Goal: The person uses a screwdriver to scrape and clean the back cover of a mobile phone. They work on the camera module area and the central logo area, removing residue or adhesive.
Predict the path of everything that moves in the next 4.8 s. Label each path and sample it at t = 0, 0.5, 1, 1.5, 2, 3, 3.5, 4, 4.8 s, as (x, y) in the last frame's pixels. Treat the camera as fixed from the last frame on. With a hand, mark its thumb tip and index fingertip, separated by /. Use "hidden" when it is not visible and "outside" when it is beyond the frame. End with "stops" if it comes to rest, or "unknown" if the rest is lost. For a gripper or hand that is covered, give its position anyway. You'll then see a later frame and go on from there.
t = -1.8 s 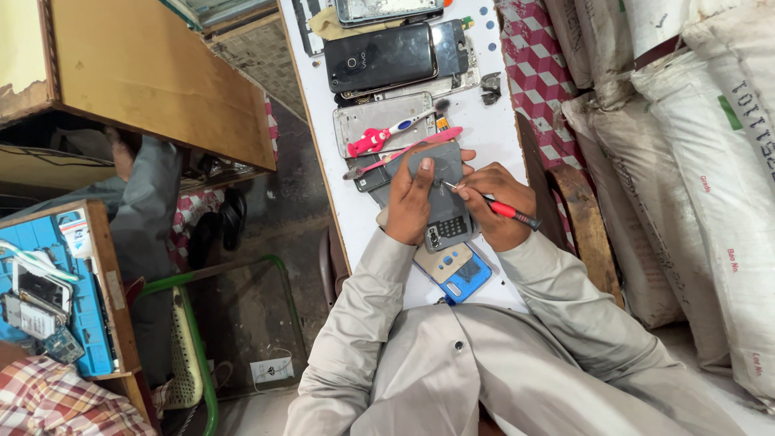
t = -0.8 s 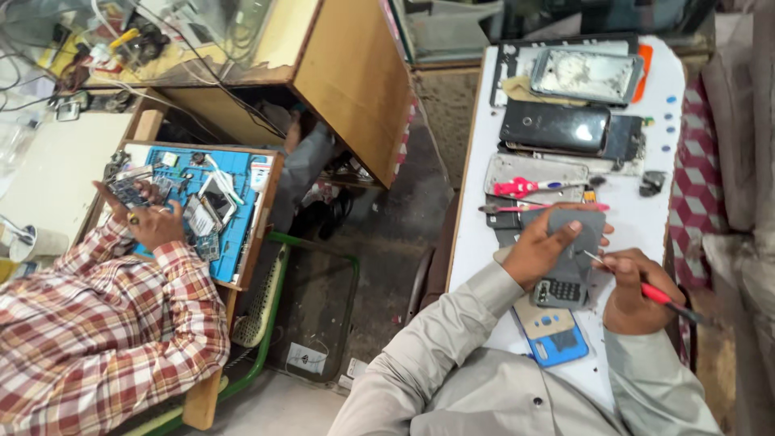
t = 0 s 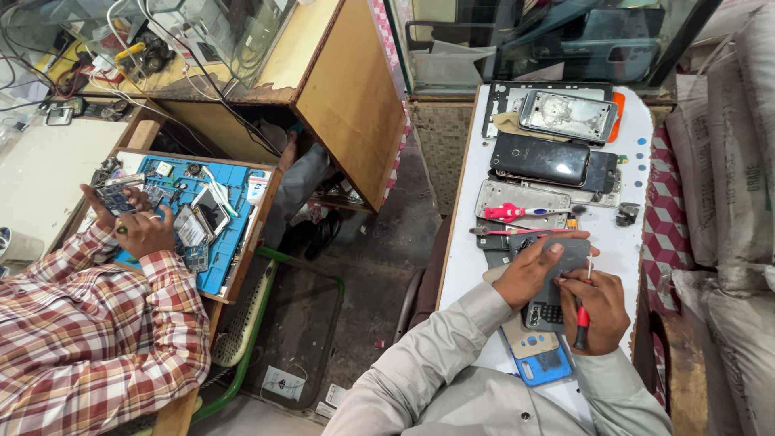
red and black screwdriver: (585, 305) (618, 317) (617, 322) (624, 318) (625, 314) (642, 320) (606, 324) (595, 326) (599, 322)
left hand: (556, 244)/(584, 236) (565, 258)/(588, 239) (568, 264)/(594, 242) (568, 261)/(594, 263) (570, 261)/(595, 261) (575, 266)/(599, 265) (538, 236)/(590, 245) (535, 232)/(590, 243) (537, 230)/(582, 240)
right hand: (560, 282)/(566, 279) (613, 301)/(594, 284) (624, 310)/(583, 290) (639, 309)/(599, 285) (653, 314)/(598, 292) (683, 319)/(626, 293) (591, 302)/(593, 292) (577, 301)/(579, 301) (577, 297)/(579, 299)

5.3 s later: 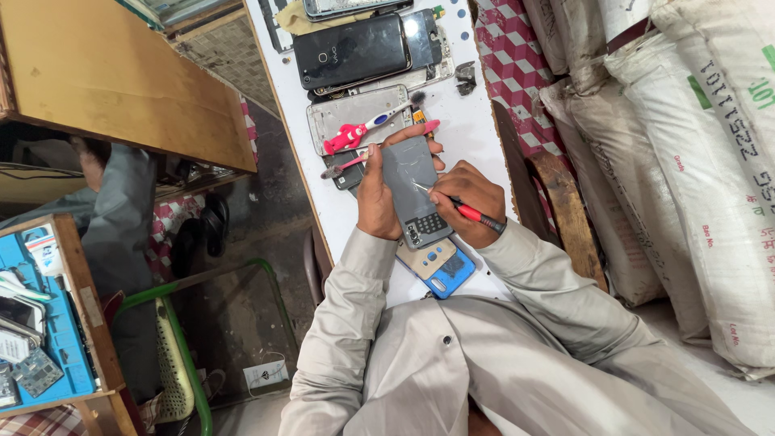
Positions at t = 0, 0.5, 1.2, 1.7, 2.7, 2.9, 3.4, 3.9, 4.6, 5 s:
gray phone back cover: (417, 193) (417, 194) (416, 194) (416, 194) (411, 196) (414, 193) (448, 146) (448, 150) (417, 134) (414, 133)
red and black screwdriver: (461, 208) (463, 204) (464, 206) (464, 205) (473, 193) (470, 183) (500, 161) (492, 169) (457, 185) (455, 185)
left hand: (367, 143)/(420, 127) (365, 146)/(424, 129) (364, 146)/(425, 129) (363, 145)/(425, 129) (346, 156)/(406, 130) (365, 155)/(416, 130) (380, 198)/(424, 144) (439, 192)/(439, 146) (399, 155)/(406, 142) (394, 155)/(404, 141)
right hand: (433, 192)/(436, 193) (433, 194)/(437, 188) (432, 192)/(438, 192) (431, 193)/(439, 189) (437, 189)/(441, 179) (433, 184)/(442, 174) (467, 150)/(484, 145) (459, 157)/(470, 153) (440, 178)/(443, 159) (434, 175)/(433, 158)

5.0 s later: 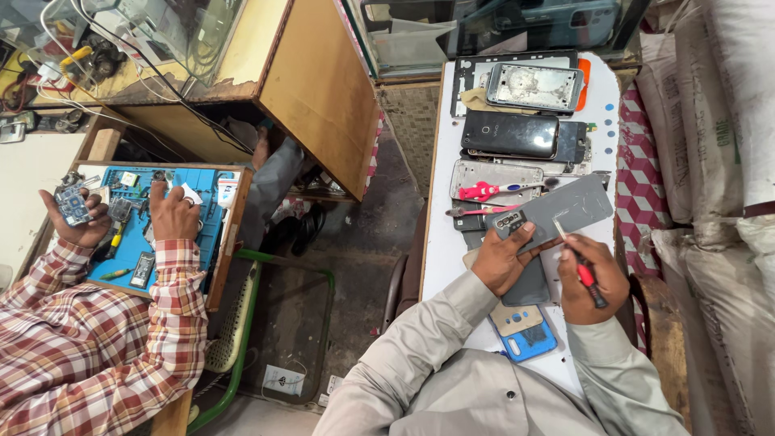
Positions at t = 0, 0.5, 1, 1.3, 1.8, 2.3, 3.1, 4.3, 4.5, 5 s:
gray phone back cover: (553, 213) (553, 214) (551, 212) (551, 212) (553, 220) (558, 225) stops
red and black screwdriver: (581, 266) (579, 267) (582, 264) (583, 266) (574, 271) (596, 277) (605, 280) (608, 277) (611, 279) (614, 277)
left hand: (529, 223)/(540, 216) (529, 224)/(540, 217) (528, 225)/(538, 217) (527, 223)/(537, 215) (529, 228)/(536, 222) (535, 236)/(543, 227) (545, 236)/(552, 227) stops
right hand: (564, 251)/(570, 237) (563, 253)/(567, 239) (567, 250)/(574, 238) (568, 249)/(575, 237) (559, 256)/(565, 244) (581, 263)/(592, 250) (589, 265)/(599, 253) (592, 263)/(600, 252) (595, 261)/(602, 251) (598, 259)/(606, 250)

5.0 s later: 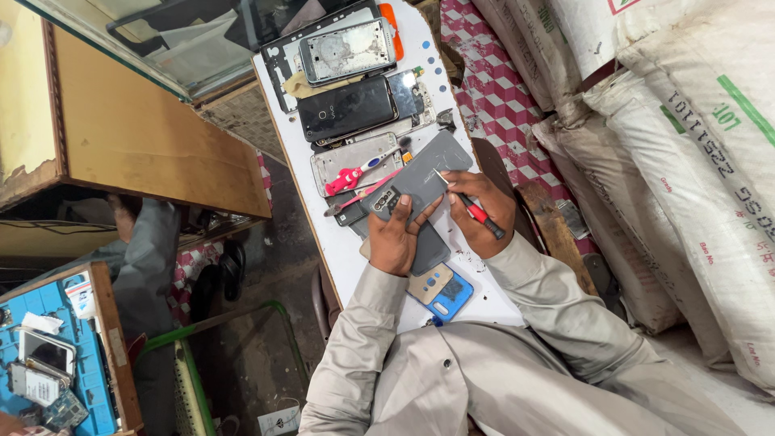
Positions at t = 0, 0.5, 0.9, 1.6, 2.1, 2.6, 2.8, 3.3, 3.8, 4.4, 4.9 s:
red and black screwdriver: (471, 206) (468, 208) (469, 207) (469, 206) (469, 208) (471, 206) (470, 207) (477, 200) (453, 207) (448, 201) (442, 219)
left hand: (404, 195)/(412, 182) (403, 196)/(411, 182) (403, 196)/(410, 182) (403, 196)/(412, 182) (403, 196)/(411, 184) (404, 196)/(412, 184) (404, 196)/(411, 183) (405, 196)/(403, 185) (417, 195)/(418, 179) (418, 200)/(421, 173) (418, 202)/(416, 167)
right hand: (452, 196)/(453, 185) (448, 200)/(450, 189) (448, 199)/(449, 189) (448, 198)/(449, 188) (450, 198)/(451, 188) (450, 198)/(453, 188) (449, 199)/(451, 189) (455, 192)/(456, 178) (432, 198)/(422, 184) (420, 206)/(433, 163) (419, 219)/(419, 187)

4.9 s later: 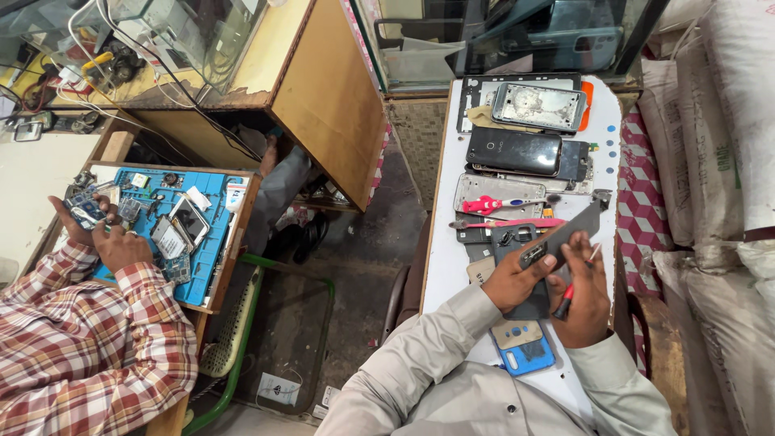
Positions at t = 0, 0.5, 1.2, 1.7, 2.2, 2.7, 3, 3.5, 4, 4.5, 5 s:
gray phone back cover: (561, 240) (572, 240) (593, 262) (587, 254) (589, 277) (589, 281) (594, 307) (581, 269) (557, 290) (550, 288) (534, 276)
red and black screwdriver: (575, 285) (590, 283) (609, 307) (583, 324) (589, 337) (593, 353) (608, 346) (571, 346) (594, 318) (616, 313) (608, 305)
left hand: (553, 259)/(562, 230) (566, 265)/(578, 227) (596, 306)/(600, 244) (570, 289)/(574, 253) (585, 330)/(585, 253) (578, 344)/(585, 258) (575, 349)/(602, 281) (557, 298)/(572, 254) (541, 303)/(557, 267) (527, 302)/(539, 261) (515, 278)/(517, 256)
right hand: (551, 273)/(569, 246) (567, 273)/(592, 239) (596, 307)/(605, 261) (562, 316)/(582, 281) (568, 329)/(600, 293) (585, 360)/(592, 306) (588, 355)/(617, 311) (588, 298)/(598, 277) (571, 295)/(569, 273) (606, 291)/(603, 275) (584, 282)/(590, 254)

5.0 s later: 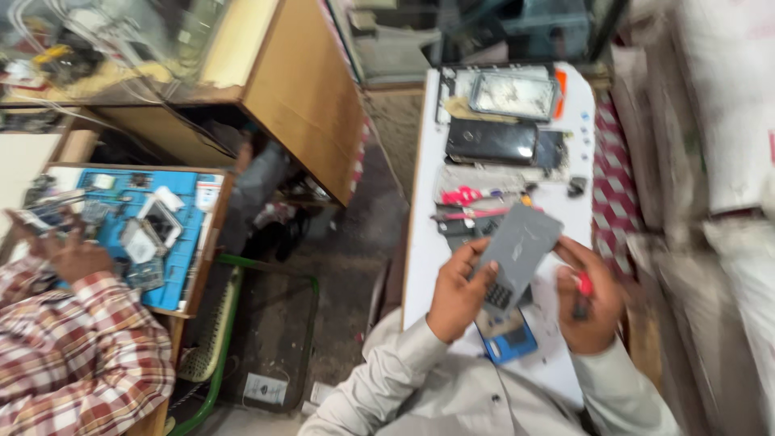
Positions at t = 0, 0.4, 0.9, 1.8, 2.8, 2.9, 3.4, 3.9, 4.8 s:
gray phone back cover: (513, 258) (519, 261) (505, 270) (507, 278) (482, 285) (483, 282) (491, 268) stops
red and black screwdriver: (585, 283) (576, 269) (562, 288) (566, 290) (550, 295) (552, 291) (526, 299) stops
left hand: (495, 262)/(497, 239) (508, 279)/(503, 253) (507, 273)/(492, 266) (498, 276)/(502, 263) (495, 277)/(492, 263) (488, 272)/(486, 262) (487, 269)/(489, 252) (514, 272)/(503, 255) (504, 270)/(502, 250)
right hand: (562, 263)/(567, 234) (544, 256)/(542, 257) (532, 276)/(535, 279) (532, 276)/(531, 279) (520, 280)/(518, 276) (522, 275)/(518, 271) (490, 296)/(488, 296) stops

